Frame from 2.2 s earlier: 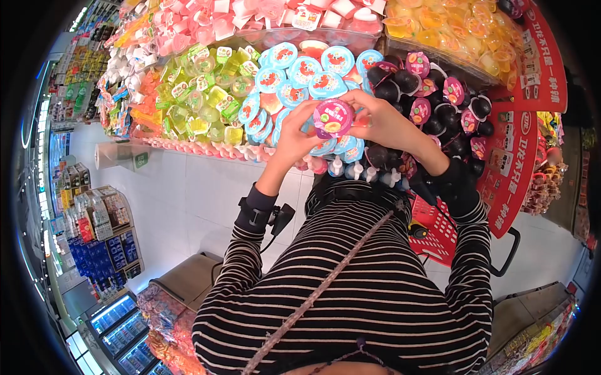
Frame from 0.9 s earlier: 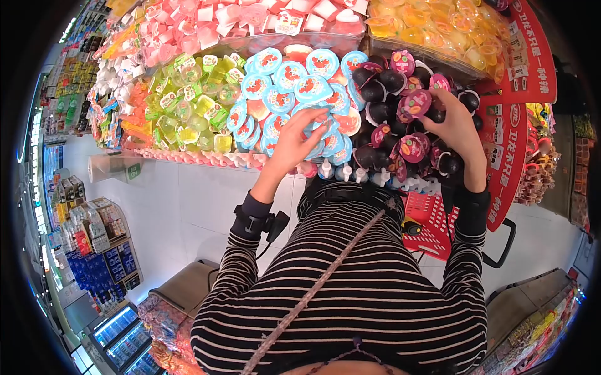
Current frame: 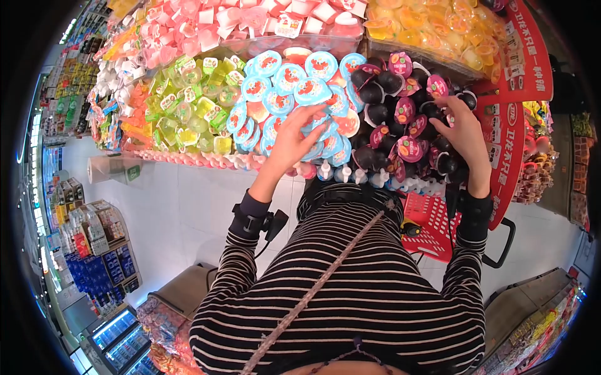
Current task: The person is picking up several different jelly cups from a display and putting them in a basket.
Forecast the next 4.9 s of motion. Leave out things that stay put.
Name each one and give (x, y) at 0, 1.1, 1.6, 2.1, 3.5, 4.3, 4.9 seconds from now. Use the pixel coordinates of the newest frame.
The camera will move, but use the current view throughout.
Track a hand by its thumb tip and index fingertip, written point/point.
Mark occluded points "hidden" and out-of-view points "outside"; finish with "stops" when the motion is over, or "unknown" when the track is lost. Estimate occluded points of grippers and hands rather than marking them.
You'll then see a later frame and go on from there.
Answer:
left hand: (323, 125)/(325, 104) (319, 117)/(316, 91) (308, 77)/(310, 57) (282, 18)/(279, 8) outside outside outside
right hand: (433, 120)/(439, 100) (412, 108)/(420, 87) (415, 109)/(421, 90) (421, 116)/(429, 97) (442, 118)/(446, 103) (441, 116)/(445, 101) (428, 127)/(431, 112)

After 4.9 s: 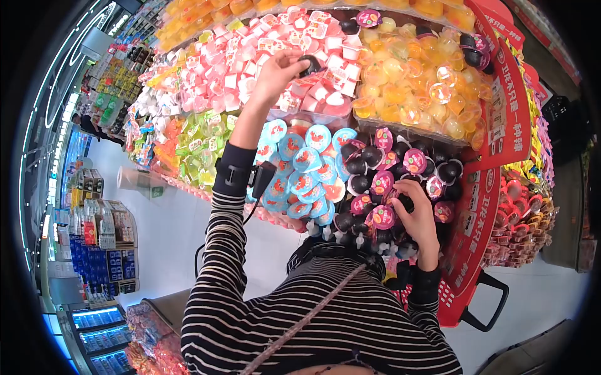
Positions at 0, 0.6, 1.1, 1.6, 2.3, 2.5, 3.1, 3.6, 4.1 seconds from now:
dark jelly cup with magenta lid: (309, 65) (291, 130) (293, 165) (296, 175) (309, 191) (311, 192) (316, 191) (322, 190) (314, 191)
left hand: (307, 60)/(302, 52) (286, 129)/(288, 116) (288, 163)/(289, 152) (288, 174)/(290, 163) (304, 188)/(307, 175) (307, 191)/(308, 176) (296, 182)/(304, 172) (313, 200)/(317, 180) (307, 186)/(312, 175)
right hand: (393, 199)/(397, 185) (381, 208)/(385, 196) (353, 212)/(355, 199) (321, 208)/(319, 194) (312, 202)/(306, 181) (314, 203)/(307, 183) (318, 187)/(316, 175) (322, 183)/(323, 181) (321, 190)/(320, 182)

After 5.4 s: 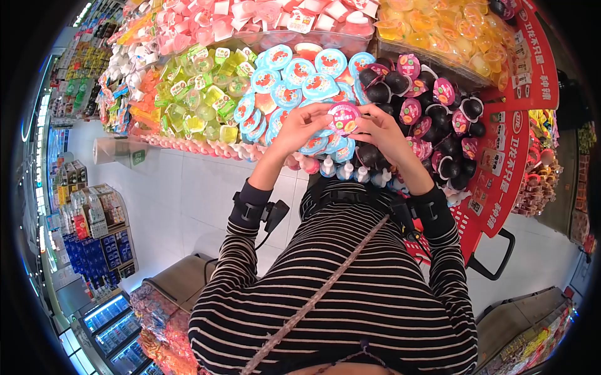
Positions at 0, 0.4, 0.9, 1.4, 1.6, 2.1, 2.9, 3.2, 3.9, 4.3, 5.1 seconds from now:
dark jelly cup with magenta lid: (344, 119) (343, 120) (342, 120) (378, 119) (439, 111) (460, 126) (457, 130) (457, 130) hidden hidden hidden
left hand: (331, 115)/(336, 106) (330, 117)/(335, 108) (329, 117)/(334, 108) (341, 124)/(349, 113) (336, 123)/(344, 111) (329, 120)/(337, 110) (324, 123)/(331, 111) (319, 125)/(323, 112) (314, 123)/(318, 111) (307, 125)/(312, 112) (330, 117)/(333, 104)
right hand: (357, 117)/(350, 111) (355, 119)/(350, 113) (357, 120)/(352, 109) (381, 130)/(377, 106) (433, 123)/(440, 99) (456, 136)/(463, 116) (450, 134)/(459, 117) (449, 135)/(458, 118) (434, 135)/(442, 118) (430, 123)/(439, 104) (474, 48)/(487, 35)

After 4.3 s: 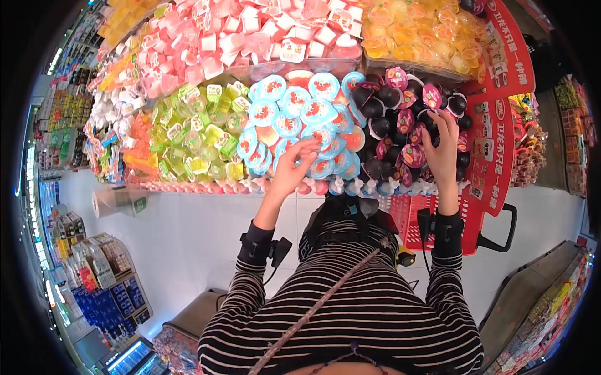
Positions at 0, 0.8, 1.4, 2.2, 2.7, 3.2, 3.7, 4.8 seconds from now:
dark jelly cup with magenta lid: (468, 5) (468, 5) (468, 5) (472, 3) (474, 2) (418, 73) (375, 137) (365, 162)
left hand: (314, 149)/(316, 136) (335, 139)/(335, 126) (333, 136)/(332, 123) (332, 132)/(331, 121) (329, 141)/(328, 126) (328, 149)/(327, 136) (354, 151)/(355, 135) (361, 161)/(362, 147)
right hand: (426, 129)/(431, 111) (455, 52)/(465, 38) (465, 17)/(474, 8) outside (466, 3)/(485, 0) (413, 83)/(416, 54) (376, 150)/(372, 114) (377, 174)/(363, 144)

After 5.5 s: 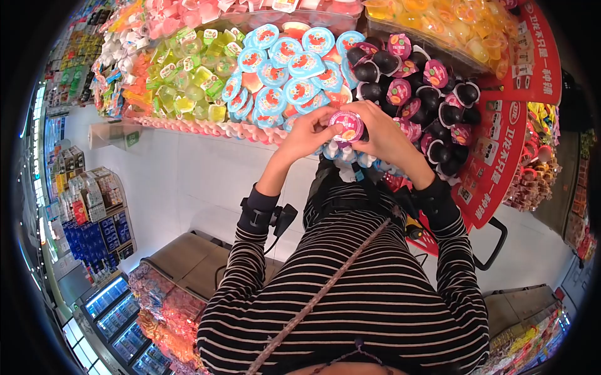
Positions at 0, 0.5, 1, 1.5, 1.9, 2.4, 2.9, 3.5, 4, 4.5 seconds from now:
dark jelly cup with magenta lid: (347, 127) (358, 126) (358, 127) (357, 127) (440, 82) (457, 95) (455, 95) (457, 90) hidden hidden
left hand: (341, 127)/(341, 113) (347, 139)/(348, 111) (346, 141)/(348, 109) (345, 141)/(348, 109) (341, 135)/(349, 107) (341, 134)/(349, 108) (340, 132)/(347, 107) (335, 126)/(342, 104) (330, 116)/(336, 101) (326, 115)/(332, 100)
right hand: (354, 140)/(345, 106) (363, 140)/(358, 107) (361, 140)/(357, 105) (363, 139)/(357, 107) (435, 93)/(447, 67) (452, 101)/(467, 83) (450, 97)/(467, 79) (444, 81)/(460, 63) (447, 66)/(463, 52) (464, 34)/(478, 23)

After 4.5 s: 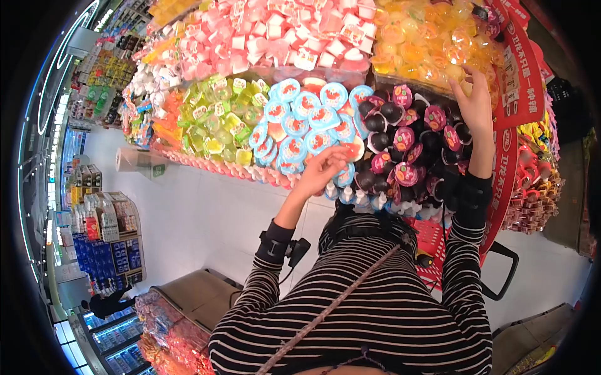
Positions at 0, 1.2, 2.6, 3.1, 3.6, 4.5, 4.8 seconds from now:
dark jelly cup with magenta lid: (480, 13) (480, 13) outside (425, 4) (375, 103) (347, 167) (346, 175)
left hand: (341, 162)/(346, 149) (345, 159)/(348, 144) (340, 164)/(342, 148) (339, 161)/(343, 146) (339, 158)/(335, 136) (337, 179)/(336, 149) (342, 186)/(343, 160)
right hand: (453, 77)/(465, 63) (443, 17)/(450, 5) outside (423, 1)/outside (374, 101)/(376, 80) (346, 164)/(345, 142) (349, 176)/(341, 150)

